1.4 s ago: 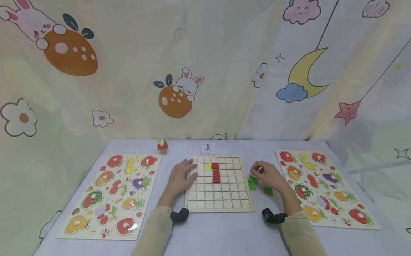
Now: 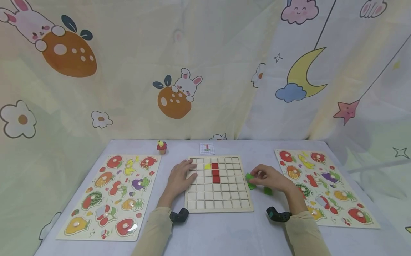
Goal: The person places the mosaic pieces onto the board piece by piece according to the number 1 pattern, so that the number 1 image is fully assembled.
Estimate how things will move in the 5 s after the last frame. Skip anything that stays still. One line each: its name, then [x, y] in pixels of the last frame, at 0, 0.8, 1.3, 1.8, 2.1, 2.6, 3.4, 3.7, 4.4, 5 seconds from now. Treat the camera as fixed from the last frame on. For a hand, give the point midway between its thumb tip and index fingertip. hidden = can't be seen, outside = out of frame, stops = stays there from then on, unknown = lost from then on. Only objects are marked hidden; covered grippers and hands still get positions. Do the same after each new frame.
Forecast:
green square mosaic tile: [249, 177] [235, 179] [229, 180] [223, 182] [221, 181] [217, 183] [211, 185] stops
right hand: [253, 179] [238, 183] [232, 184] [226, 185] [223, 185] [218, 187] [213, 189] [211, 190] [211, 189] [214, 187]

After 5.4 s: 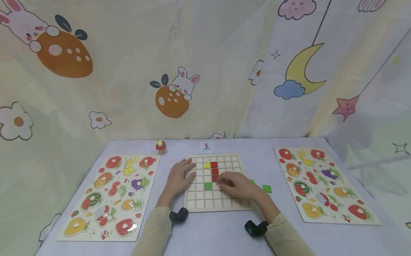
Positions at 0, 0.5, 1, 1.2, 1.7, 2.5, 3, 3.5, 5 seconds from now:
green square mosaic tile: [252, 182] [252, 182] [252, 182] [252, 182] [252, 182] [252, 182] [251, 180] [244, 178] [226, 180]
right hand: [219, 186] [229, 186] [241, 183] [248, 182] [253, 185] [253, 185] [252, 182] [245, 179] [226, 185]

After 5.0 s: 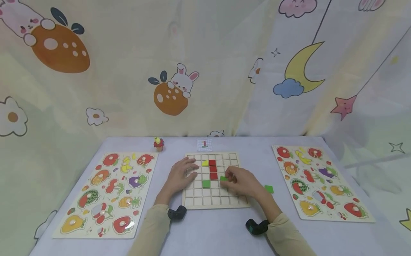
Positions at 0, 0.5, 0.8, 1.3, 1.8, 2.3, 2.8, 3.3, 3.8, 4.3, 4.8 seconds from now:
green square mosaic tile: [224, 178] [217, 181] [216, 182] stops
green square mosaic tile: [269, 189] [269, 189] [269, 189] [269, 189] [269, 189] [269, 189] [268, 188] [268, 188] [268, 190] [264, 189] [259, 187]
right hand: [225, 183] [218, 185] [217, 186] [216, 186] [217, 185] [233, 179] [254, 185] [267, 190] [267, 193] [263, 192] [258, 190]

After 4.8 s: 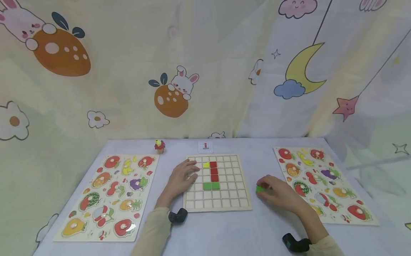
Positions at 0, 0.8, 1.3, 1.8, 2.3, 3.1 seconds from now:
green square mosaic tile: [260, 189] [249, 188] [241, 184] [235, 184] [227, 185] [224, 185]
right hand: [259, 192] [248, 192] [241, 187] [234, 187] [227, 187] [223, 187]

